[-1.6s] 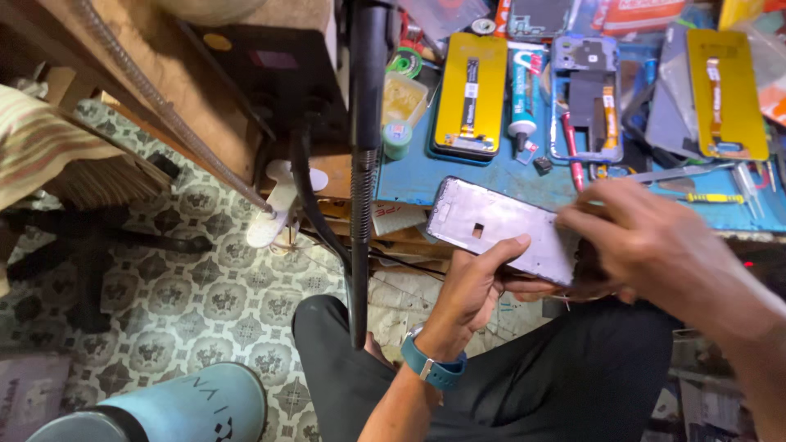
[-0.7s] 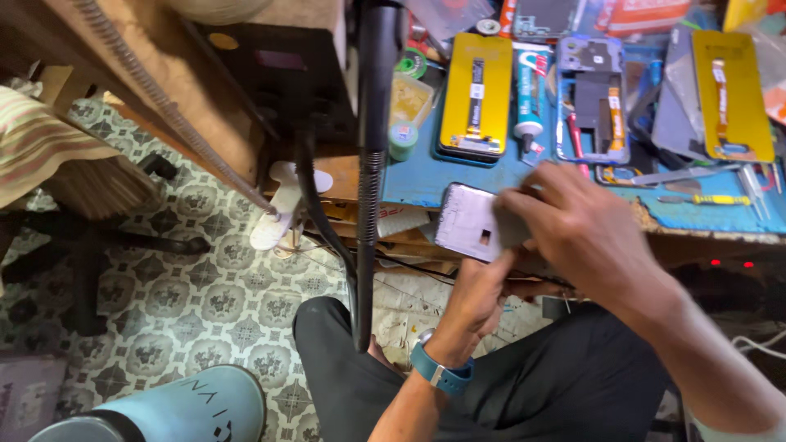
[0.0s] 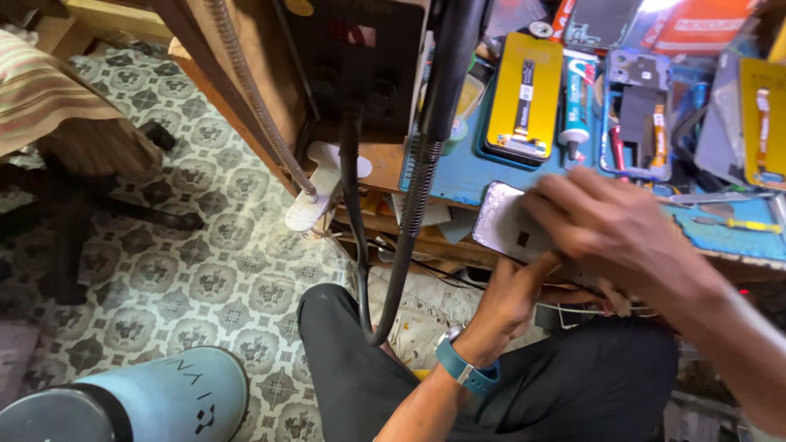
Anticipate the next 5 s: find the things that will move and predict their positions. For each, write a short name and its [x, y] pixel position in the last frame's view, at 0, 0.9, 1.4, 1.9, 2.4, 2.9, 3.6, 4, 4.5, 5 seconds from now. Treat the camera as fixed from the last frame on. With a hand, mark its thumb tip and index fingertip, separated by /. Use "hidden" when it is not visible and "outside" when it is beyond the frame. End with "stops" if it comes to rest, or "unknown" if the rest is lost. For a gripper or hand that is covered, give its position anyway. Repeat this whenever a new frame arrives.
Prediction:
silver phone frame with black rim: [540, 233] [545, 234] [535, 230] [550, 235] [545, 254] [532, 253] [536, 250] [534, 247] [528, 242] [525, 241]
orange and red patterned cloth: [602, 285] [633, 290] [624, 290] [638, 309] [662, 303] [619, 290] [643, 298] [621, 280] [625, 270] [616, 268]
right hand: [552, 225]/[527, 191] [629, 263]/[593, 217] [560, 222]/[537, 193] [674, 313]/[639, 235] [663, 244]/[667, 220] [601, 240]/[591, 208] [592, 228]/[586, 214] [566, 223]/[573, 205] [561, 225]/[567, 202] [543, 215]/[551, 202]

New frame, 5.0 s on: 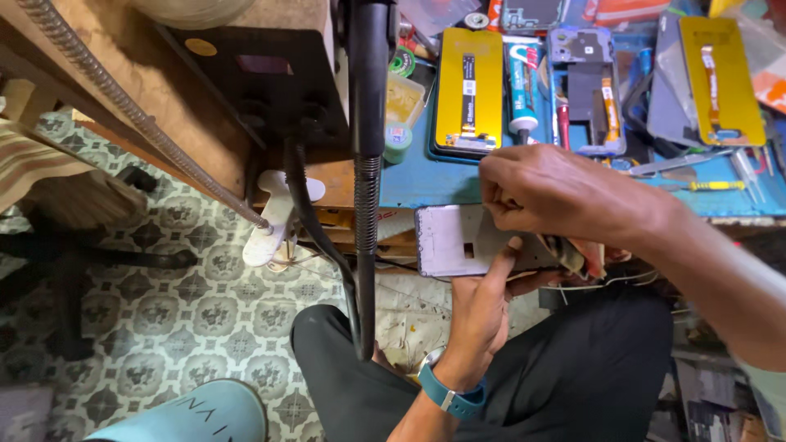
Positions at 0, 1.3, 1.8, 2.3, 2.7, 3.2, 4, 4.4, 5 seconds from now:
orange and red patterned cloth: [577, 255] [551, 285] [634, 311] [597, 284] [620, 291] [569, 415] [589, 391] stops
slim metal scalpel: [673, 162] [673, 162] [673, 162] [673, 162] [673, 162] [673, 162] [673, 162] [665, 163] outside
left hand: [513, 242]/[515, 220] [505, 253]/[495, 225] [512, 252]/[494, 225] [514, 249]/[493, 222] [511, 249]/[494, 224] [511, 250]/[493, 222] [516, 255]/[486, 225] [515, 254]/[496, 227] [514, 253]/[509, 226]
right hand: [499, 212]/[506, 197] [526, 267]/[504, 226] [589, 233]/[577, 200] [573, 251]/[565, 200] [581, 252]/[575, 197] [685, 412]/[680, 386] [724, 191]/[710, 167] [715, 175]/[697, 149] [764, 138]/[769, 133]

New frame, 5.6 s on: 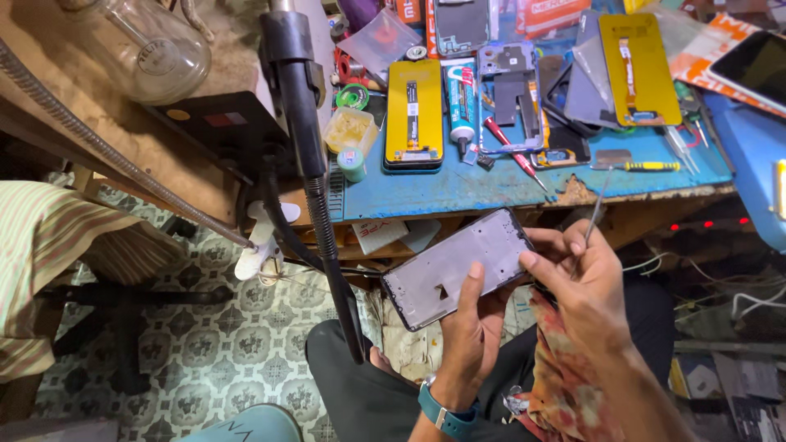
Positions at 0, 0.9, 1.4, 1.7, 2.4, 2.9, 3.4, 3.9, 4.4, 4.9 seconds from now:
silver phone frame with black rim: [457, 269] [446, 254] [442, 257] [441, 256] [441, 254] [436, 256] [438, 256] [433, 254] [436, 255] [442, 254]
slim metal scalpel: [592, 223] [604, 232] [533, 273] [539, 271] [538, 256] [531, 271] [522, 270] [515, 269] [514, 269] [535, 267]
left hand: [474, 268]/[487, 244] [459, 251]/[462, 227] [462, 254]/[451, 231] [462, 252]/[456, 230] [460, 253]/[464, 230] [459, 251]/[452, 229] [460, 253]/[448, 230] [456, 251]/[456, 229] [460, 253]/[453, 231] [461, 258]/[452, 235]
right hand: [529, 258]/[567, 249] [586, 220]/[577, 210] [506, 238]/[504, 223] [507, 236]/[503, 221] [503, 234]/[491, 212] [500, 239]/[497, 221] [499, 252]/[490, 221] [498, 258]/[482, 219] [495, 246]/[483, 219] [501, 226]/[500, 208]

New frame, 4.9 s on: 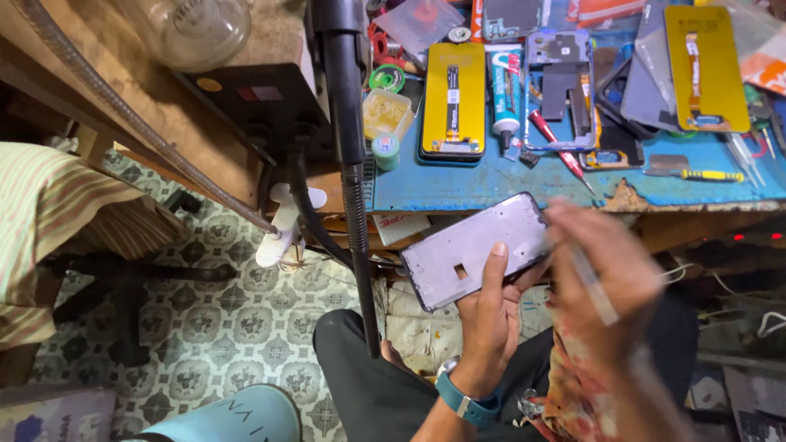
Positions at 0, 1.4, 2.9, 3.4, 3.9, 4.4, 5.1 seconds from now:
silver phone frame with black rim: [476, 250] [468, 230] [492, 244] stops
slim metal scalpel: [586, 273] [615, 228] [546, 274] [534, 278] [540, 282] [608, 275] [604, 274]
left hand: [499, 256]/[488, 231] [489, 236]/[478, 206] [505, 248]/[517, 242] [494, 249]/[513, 239] [498, 239]/[516, 239] [500, 246]/[490, 219] [500, 246]/[497, 221]
right hand: [555, 226]/[557, 207] [574, 219]/[550, 201] [536, 265]/[534, 236] [523, 268]/[515, 243] [528, 269]/[518, 244] [582, 247]/[580, 225] [578, 245]/[576, 221]

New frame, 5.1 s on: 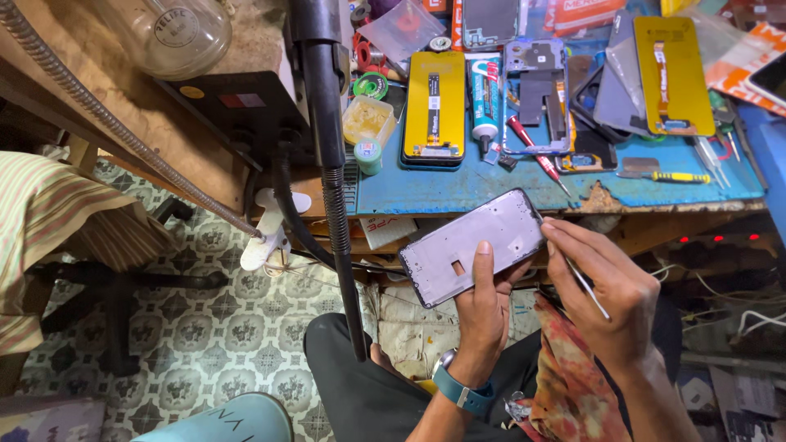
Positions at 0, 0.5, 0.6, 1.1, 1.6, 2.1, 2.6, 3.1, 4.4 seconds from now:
silver phone frame with black rim: [474, 248] [474, 251] [474, 253] [474, 253] [498, 265] [490, 233] [483, 248] [494, 274] [499, 272]
slim metal scalpel: [577, 274] [560, 263] [562, 271] [574, 270] [586, 269] [580, 297] [700, 336] [520, 283] [535, 281]
left hand: [483, 250]/[481, 225] [488, 253]/[488, 230] [487, 253]/[487, 231] [488, 255]/[484, 232] [514, 276]/[512, 259] [494, 288]/[474, 269] [450, 219]/[439, 201] [478, 219]/[479, 219] [479, 218]/[477, 221]
right hand: [553, 247]/[550, 224] [541, 250]/[532, 221] [545, 246]/[536, 216] [525, 238]/[513, 205] [547, 267]/[541, 237] [548, 279]/[553, 262] [660, 282]/[664, 256] [504, 261]/[501, 236] [520, 247]/[505, 221]

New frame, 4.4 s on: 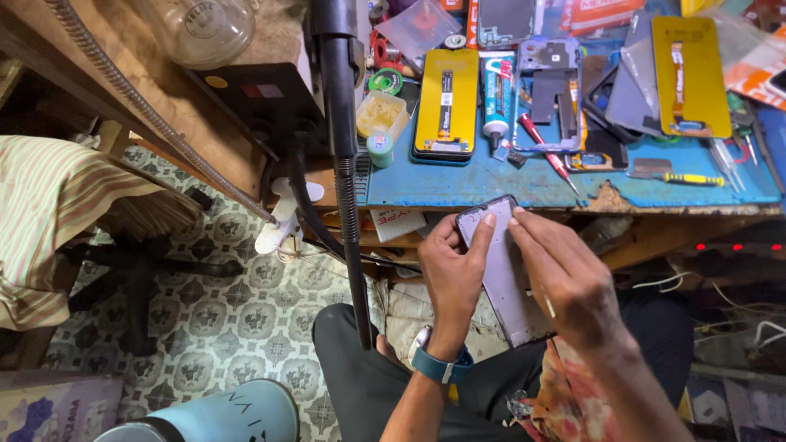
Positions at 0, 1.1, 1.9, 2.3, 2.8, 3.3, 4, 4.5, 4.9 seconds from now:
silver phone frame with black rim: [506, 271] [485, 263] [487, 254] [486, 258] [491, 259] [497, 239] [492, 253] [471, 265] [472, 269]
orange and red patterned cloth: [569, 395] [569, 395] [569, 395] [569, 395] [569, 395] [569, 395] [562, 403] [555, 349] [489, 237]
slim metal scalpel: [540, 280] [620, 209] [595, 218] [590, 222] [646, 194] [565, 171] [562, 191] stops
left hand: [489, 217]/[487, 220] [494, 201]/[482, 206] [499, 192]/[483, 197] [495, 198]/[483, 199] [496, 198]/[485, 198] [436, 229]/[430, 223] [449, 214]/[435, 193] [454, 200]/[453, 186] [460, 198]/[458, 187]
right hand: [527, 247]/[514, 220] [569, 212]/[565, 200] [552, 215]/[549, 205] [551, 212]/[547, 197] [610, 190]/[601, 181] [596, 186]/[597, 157] [544, 337]/[549, 317] [588, 269]/[587, 263] [482, 218]/[471, 188]

